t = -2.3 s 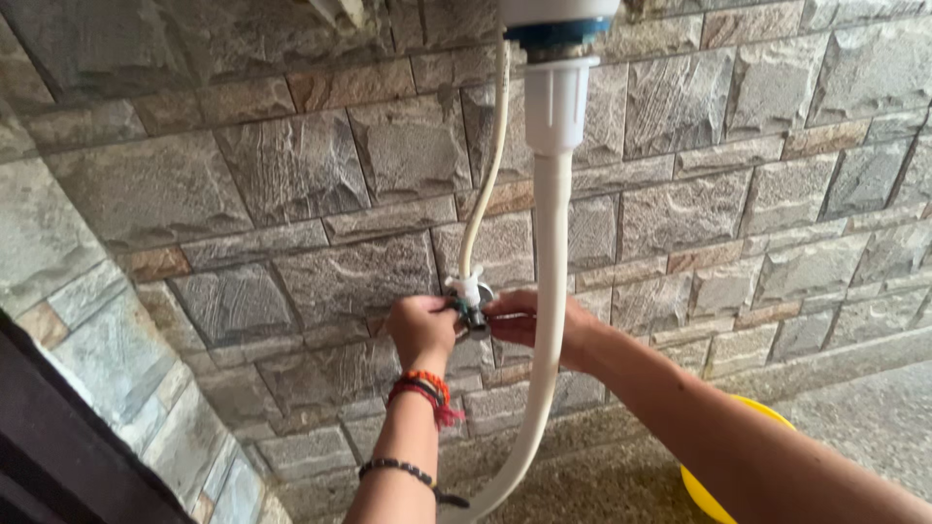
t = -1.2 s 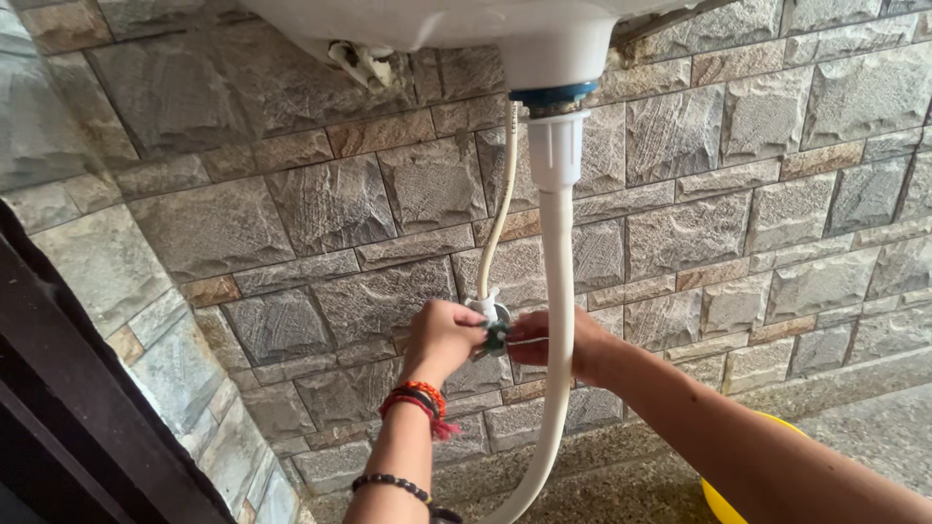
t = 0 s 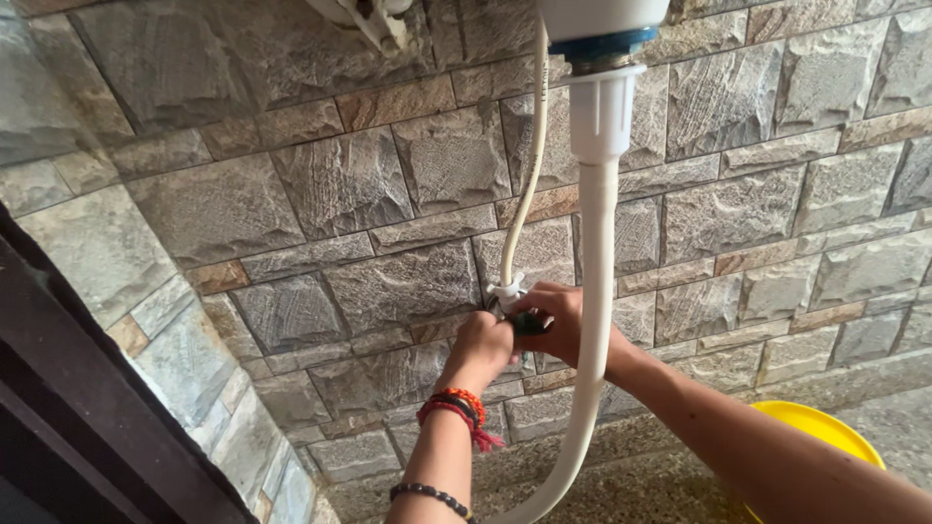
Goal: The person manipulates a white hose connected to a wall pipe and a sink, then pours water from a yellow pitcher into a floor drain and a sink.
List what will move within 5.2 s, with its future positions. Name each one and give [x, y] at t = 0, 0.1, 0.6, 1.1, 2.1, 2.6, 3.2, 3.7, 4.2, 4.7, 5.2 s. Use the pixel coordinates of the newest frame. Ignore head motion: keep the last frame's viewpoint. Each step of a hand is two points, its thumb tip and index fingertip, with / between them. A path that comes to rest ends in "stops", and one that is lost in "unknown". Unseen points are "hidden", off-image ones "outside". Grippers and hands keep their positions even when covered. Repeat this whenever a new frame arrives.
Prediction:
green scrub pad: [527, 325] [529, 321] [528, 323] [537, 332] [524, 336] [530, 331] [515, 272] [524, 298] [516, 271] [510, 289] [526, 276]
left hand: [502, 328]/[510, 346] [499, 332]/[514, 348] [508, 320]/[515, 346] [507, 319]/[506, 328] [506, 307]/[497, 313] [505, 313]/[493, 324] [490, 299]/[510, 302] [480, 296]/[488, 279] [494, 265]/[521, 269] [485, 282]/[507, 280] [496, 290]/[515, 291]
right hand: [512, 339]/[512, 311] [517, 339]/[515, 317] [510, 335]/[526, 320] [530, 307]/[526, 322] [530, 326]/[513, 324] [539, 316]/[538, 317] [528, 273]/[522, 264] [536, 299]/[536, 288] [523, 279]/[516, 275] [522, 293]/[516, 293] [541, 270]/[536, 262]

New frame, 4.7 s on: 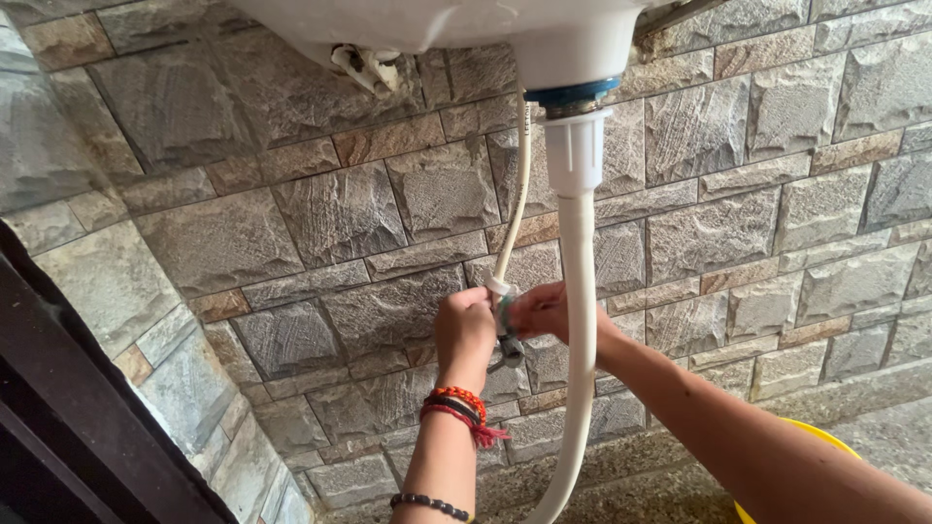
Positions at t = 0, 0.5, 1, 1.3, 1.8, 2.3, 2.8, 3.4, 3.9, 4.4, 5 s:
green scrub pad: [504, 311] [519, 298] [507, 321] [516, 312] [514, 309] [504, 325] [482, 308] [499, 296] [513, 289] [522, 248] [504, 294]
left hand: [480, 305]/[501, 303] [490, 312]/[508, 313] [484, 315]/[502, 312] [485, 316]/[504, 308] [487, 317]/[508, 311] [485, 319]/[499, 321] [477, 312]/[475, 302] [496, 303]/[500, 307] [512, 295]/[519, 312] [494, 266]/[498, 243] [471, 286]/[490, 304]
right hand: [516, 315]/[510, 315] [533, 292]/[528, 284] [517, 325]/[520, 321] [519, 312]/[519, 308] [517, 305]/[512, 301] [512, 324]/[514, 316] [536, 306]/[527, 309] [536, 304]/[529, 309] [526, 284]/[525, 289] [535, 234]/[536, 227] [499, 295]/[495, 285]

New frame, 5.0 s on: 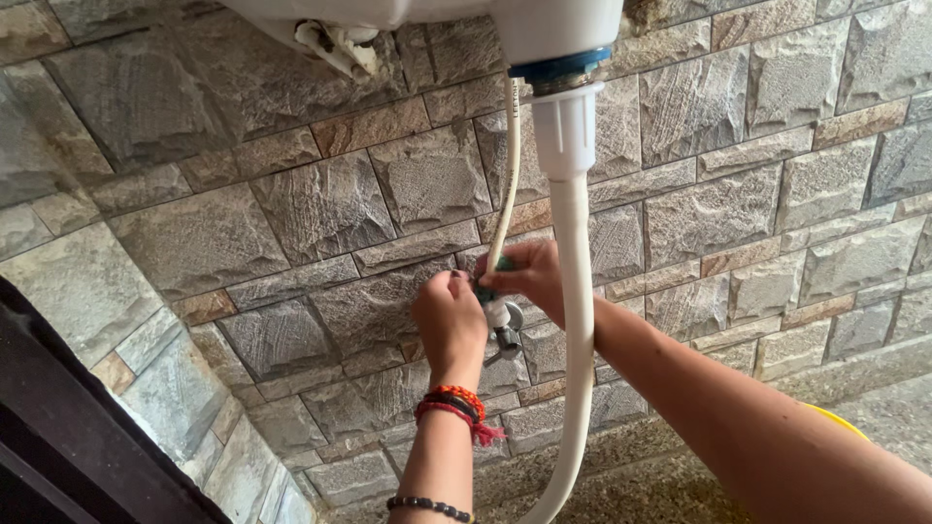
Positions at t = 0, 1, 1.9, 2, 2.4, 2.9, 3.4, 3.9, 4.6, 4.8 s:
green scrub pad: [491, 279] [510, 300] [528, 315] [524, 319] [529, 314] [528, 322] [556, 306] [610, 301] hidden hidden
left hand: [456, 272]/[477, 290] [480, 314]/[491, 328] [481, 315]/[493, 324] [477, 317]/[489, 329] [496, 326]/[500, 338] [498, 335]/[506, 348] [481, 330]/[489, 329] [482, 329]/[495, 329] [462, 337]/[479, 339] [458, 339]/[479, 339]
right hand: [487, 280]/[482, 269] [508, 318]/[503, 307] [517, 332]/[522, 319] [521, 337]/[523, 324] [522, 326]/[525, 319] [519, 332]/[524, 321] [560, 307]/[563, 308] [623, 315]/[614, 305] [485, 308]/[490, 311] [503, 328]/[500, 313]

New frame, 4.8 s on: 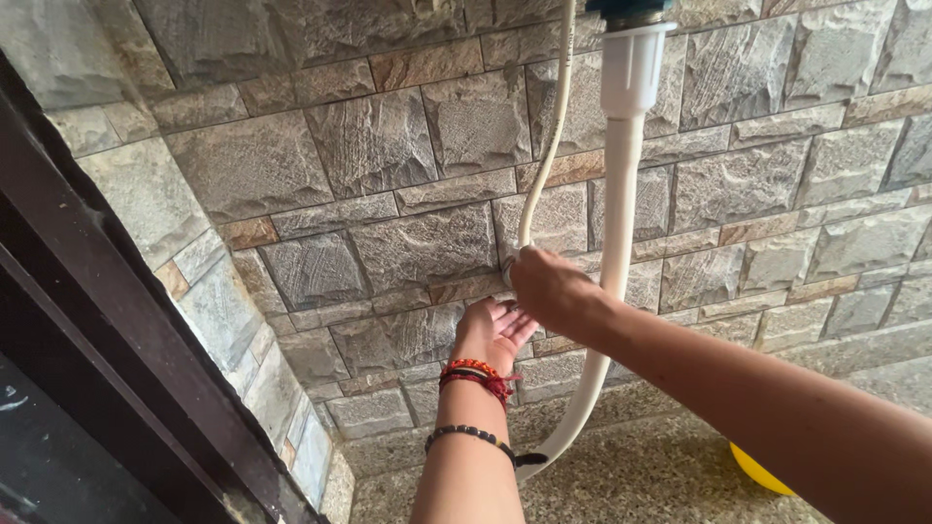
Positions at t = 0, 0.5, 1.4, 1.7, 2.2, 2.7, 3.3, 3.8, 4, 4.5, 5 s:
green scrub pad: hidden hidden hidden hidden hidden hidden [495, 359] [477, 499] [490, 516] outside outside
left hand: [492, 302]/[511, 305] [497, 296]/[518, 299] [487, 310]/[509, 309] [474, 311]/[505, 316] [482, 328]/[492, 331] [482, 316]/[487, 320] [470, 331]/[492, 337] [452, 511]/[448, 501] outside outside outside/[467, 523]
right hand: [539, 294]/[537, 280] [537, 318]/[532, 298] [520, 327]/[520, 320] [520, 334]/[518, 336] [520, 344]/[522, 343] [501, 339]/[494, 339] [499, 347]/[494, 356] [467, 485]/[467, 482] [488, 500]/[484, 501] [487, 522]/outside outside

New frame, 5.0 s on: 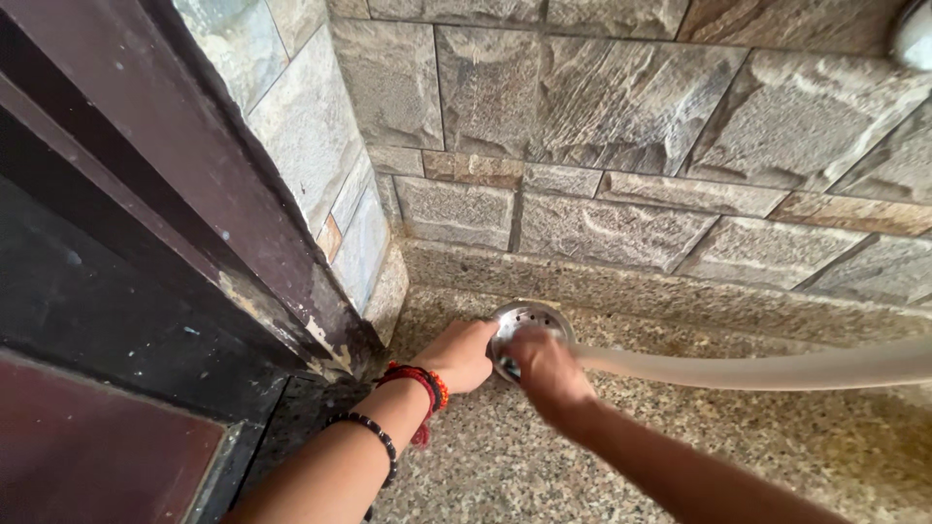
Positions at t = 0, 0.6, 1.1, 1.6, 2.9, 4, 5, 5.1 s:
green scrub pad: [508, 364] [522, 313] [546, 319] [520, 303] [543, 313] hidden hidden hidden
left hand: [479, 352]/[494, 333] [484, 350]/[500, 332] [486, 349]/[495, 345] [484, 348]/[495, 340] [485, 351]/[491, 348] [478, 361]/[483, 355] stops
right hand: [520, 352]/[498, 346] [521, 370]/[512, 324] [538, 388]/[539, 349] [528, 364]/[523, 315] [526, 373]/[528, 320] [529, 337]/[512, 327] [545, 354]/[540, 334] [540, 366]/[524, 349]

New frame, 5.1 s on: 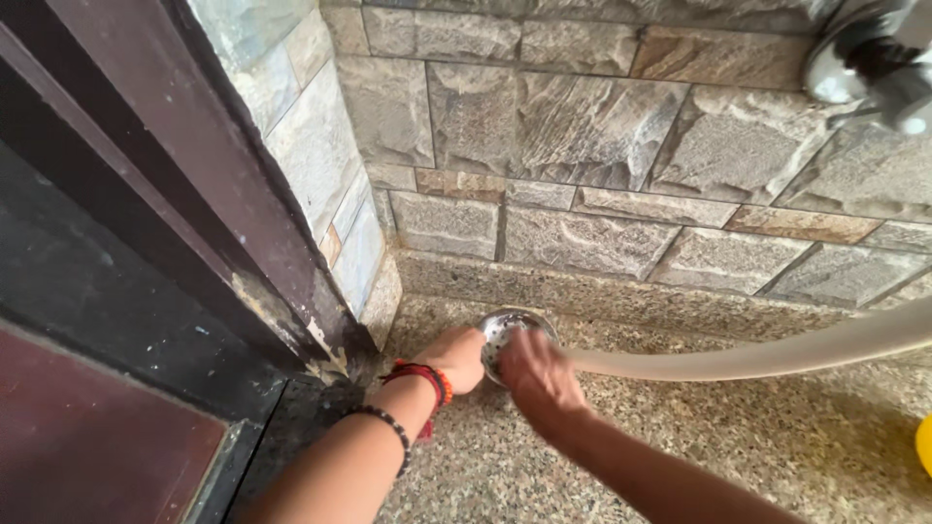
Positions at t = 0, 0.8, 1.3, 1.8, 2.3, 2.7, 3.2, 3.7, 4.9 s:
thick white drain hose: [786, 357] [871, 343] [836, 348] [805, 334] [796, 326] [795, 332] [794, 327] [778, 349] [784, 350]
left hand: [472, 357]/[478, 355] [590, 382]/[616, 345] [570, 368]/[574, 358] [561, 354]/[570, 344] [543, 350]/[558, 350] [551, 350]/[570, 343] [539, 355]/[563, 349] [549, 361]/[570, 353] [552, 362]/[567, 354]
right hand: [531, 366]/[516, 351] [567, 417]/[551, 403] [574, 373]/[573, 370] [550, 334]/[560, 324] [552, 357]/[544, 353] [548, 338]/[554, 336] [542, 345]/[557, 357] [545, 348]/[545, 337] [572, 353]/[559, 346]

